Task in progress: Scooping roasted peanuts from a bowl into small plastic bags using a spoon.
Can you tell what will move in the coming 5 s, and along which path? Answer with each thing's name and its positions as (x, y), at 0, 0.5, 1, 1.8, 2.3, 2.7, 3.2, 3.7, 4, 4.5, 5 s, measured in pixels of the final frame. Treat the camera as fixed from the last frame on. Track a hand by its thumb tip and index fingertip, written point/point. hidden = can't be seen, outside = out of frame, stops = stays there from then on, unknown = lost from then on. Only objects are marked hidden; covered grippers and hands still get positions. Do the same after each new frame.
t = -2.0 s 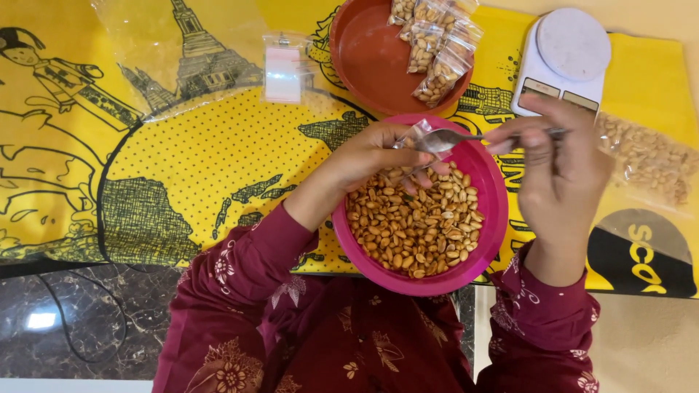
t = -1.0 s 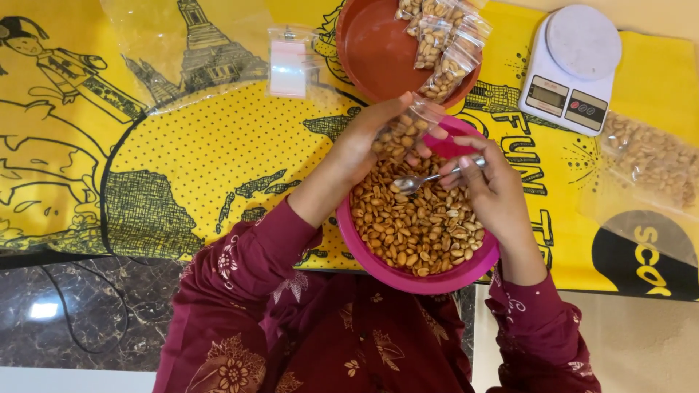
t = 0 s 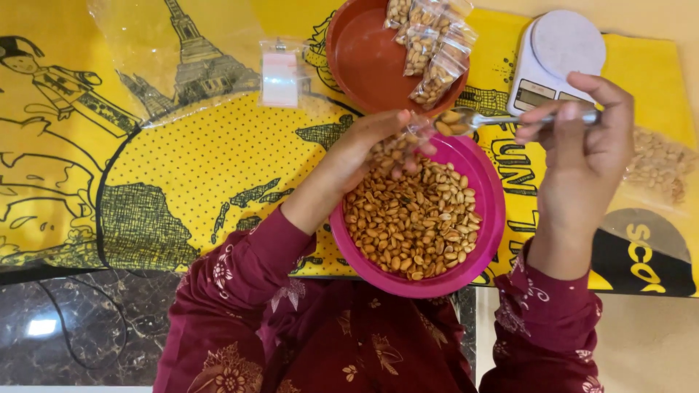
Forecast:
metal spoon: (508, 119) (472, 126) (492, 133) (481, 137) (473, 146) (487, 149) (481, 152) (517, 145) (477, 176) (462, 181) (466, 178)
small clear zip bag full of peanuts: (398, 147) (401, 145) (403, 145) (405, 141) (404, 143) (406, 150) (413, 157) (408, 144) (407, 139) (413, 132) (438, 105)
left hand: (406, 118)/(433, 127) (402, 109)/(436, 137) (409, 137)/(433, 142) (418, 148)/(438, 143) (419, 146)/(432, 150) (425, 157)/(443, 157) (426, 162)/(438, 167) (420, 153)/(438, 145) (421, 147)/(428, 151) (429, 146)/(430, 126) (454, 117)/(460, 112)
right hand: (566, 102)/(571, 81) (520, 125)/(524, 97) (545, 141)/(552, 114) (532, 151)/(535, 131) (521, 158)/(519, 133) (545, 148)/(547, 127) (531, 134)/(528, 117) (572, 138)/(579, 127) (511, 162)/(512, 146) (493, 162)/(499, 146) (471, 137)/(471, 107)

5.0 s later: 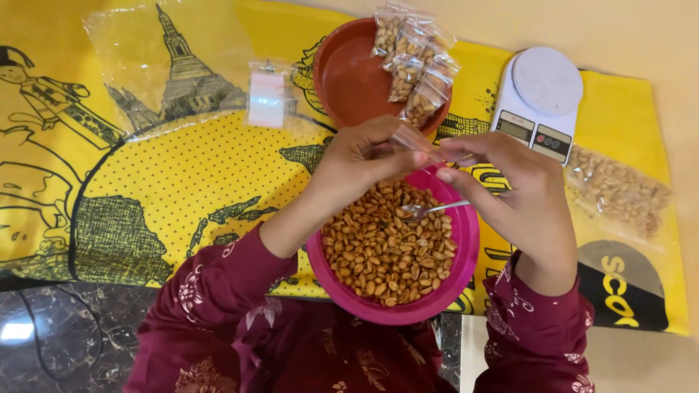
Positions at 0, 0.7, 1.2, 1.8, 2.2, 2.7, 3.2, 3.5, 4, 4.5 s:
small clear zip bag full of peanuts: (411, 144) (474, 105) (480, 111) (481, 121) (482, 125) (496, 120) (481, 127) (483, 133) (466, 125) (495, 101)
left hand: (424, 157)/(431, 151) (488, 105)/(495, 104) (482, 111)/(491, 103) (484, 114)/(493, 108) (484, 120)/(491, 113) (481, 128)/(491, 112) (485, 123)/(494, 117) (474, 120)/(480, 119) (463, 100)/(462, 98) (485, 135)/(478, 103)
right hand: (442, 175)/(443, 146) (501, 119)/(555, 93) (504, 115)/(549, 97) (495, 121)/(556, 76) (494, 123)/(550, 86) (495, 121)/(561, 73) (490, 131)/(518, 110) (493, 136)/(524, 105) (472, 158)/(504, 92) (493, 123)/(531, 70)

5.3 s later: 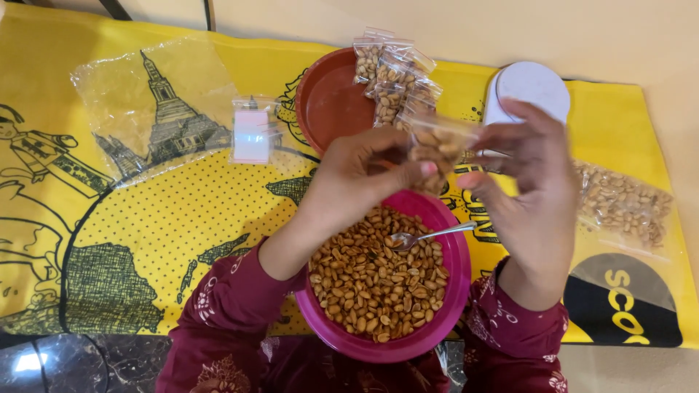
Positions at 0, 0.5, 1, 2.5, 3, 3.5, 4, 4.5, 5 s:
small clear zip bag full of peanuts: (437, 151) (369, 95) (376, 92) (374, 119) stops
small clear zip bag: hidden hidden hidden hidden (262, 128) (355, 190) (376, 211) (405, 162) (419, 150)
left hand: (429, 173)/(433, 156) (376, 121)/(376, 94) (383, 110)/(379, 78) (288, 128)/(243, 98) (257, 120)/(267, 110) (349, 155)/(367, 143) (393, 185)/(395, 152) (421, 202)/(423, 183) (407, 188)/(418, 180)
right hand: (460, 190)/(510, 110) outside (630, 309)/(615, 290) unknown

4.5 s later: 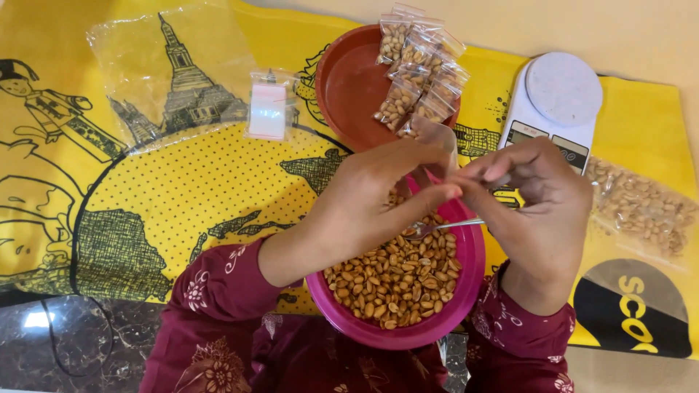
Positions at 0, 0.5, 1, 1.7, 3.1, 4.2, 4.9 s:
small clear zip bag: (437, 147) (453, 136) (428, 154) (434, 141) (468, 156) (470, 132) (451, 148)
left hand: (454, 191)/(456, 171) (438, 176)/(450, 168) (430, 178)/(418, 183) (443, 184)/(438, 166) (415, 161)/(420, 122) (412, 152)/(410, 116) (401, 142)/(394, 141)
right hand: (458, 175)/(488, 179) (442, 185)/(472, 169) (445, 173)/(466, 171) (486, 176)/(456, 171) (503, 165)/(505, 164) (501, 152)/(507, 122) (491, 164)/(495, 128)

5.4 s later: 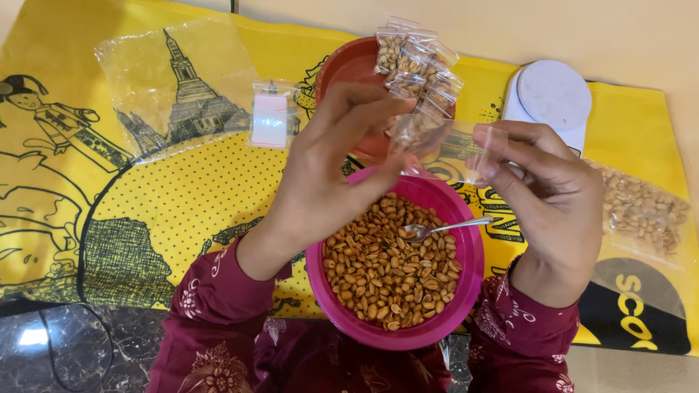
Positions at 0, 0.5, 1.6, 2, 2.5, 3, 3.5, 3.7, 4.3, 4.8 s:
metal spoon: (447, 227) (447, 227) (434, 236) (419, 242) (416, 254) (408, 255) (405, 248) (385, 254) (352, 263) (351, 259)
small clear zip bag: (448, 151) (425, 180) (369, 179) (358, 179) (363, 176) (366, 180) (362, 181) (364, 180) (364, 182) (363, 186)
left hand: (414, 160)/(413, 111) (446, 199)/(450, 148) (394, 187)/(389, 162) (375, 177)/(373, 153) (378, 177)/(373, 155) (380, 184)/(374, 161) (378, 184)/(371, 161) (379, 184)/(371, 161) (382, 190)/(368, 167) (383, 192)/(369, 168)
right hand: (480, 169)/(484, 135) (446, 184)/(435, 175) (461, 221)/(469, 199) (425, 253)/(428, 238) (420, 261)/(414, 252) (419, 259)/(409, 252) (425, 257)/(413, 249) (402, 264)/(393, 253) (349, 282)/(344, 265) (358, 277)/(351, 261)

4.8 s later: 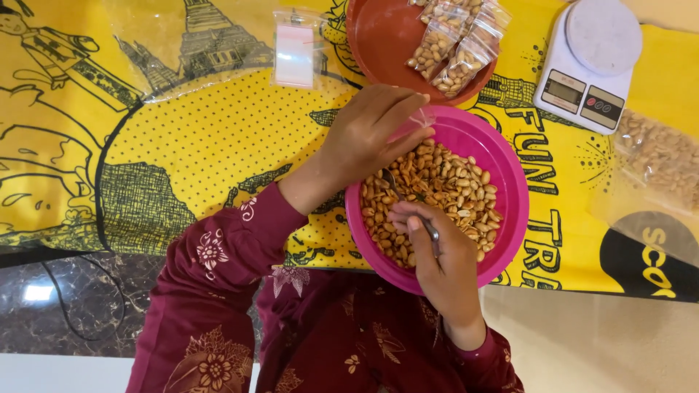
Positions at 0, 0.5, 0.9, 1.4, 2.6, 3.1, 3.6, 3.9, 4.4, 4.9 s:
metal spoon: (404, 202) (402, 209) (392, 235) (421, 232) (482, 199) (477, 197) (448, 192) (435, 197) (428, 220) (461, 204)
small clear zip bag: (415, 123) (417, 120) (417, 121) (417, 122) (441, 170) (406, 129) (417, 128) (418, 129) stops
left hand: (435, 131)/(425, 102) (435, 128)/(428, 101) (437, 131)/(426, 103) (435, 132)/(425, 104) (454, 185)/(457, 157) (421, 120)/(419, 89) (437, 143)/(431, 97) (439, 143)/(433, 98) (439, 146)/(432, 100) (443, 150)/(434, 93)
right hand: (410, 221)/(398, 205) (409, 232)/(398, 218) (388, 257)/(385, 244) (455, 243)/(433, 243) (502, 215)/(492, 208) (496, 209)/(484, 200) (466, 206)/(457, 186) (450, 207)/(434, 190) (447, 232)/(429, 220) (504, 212)/(486, 207)

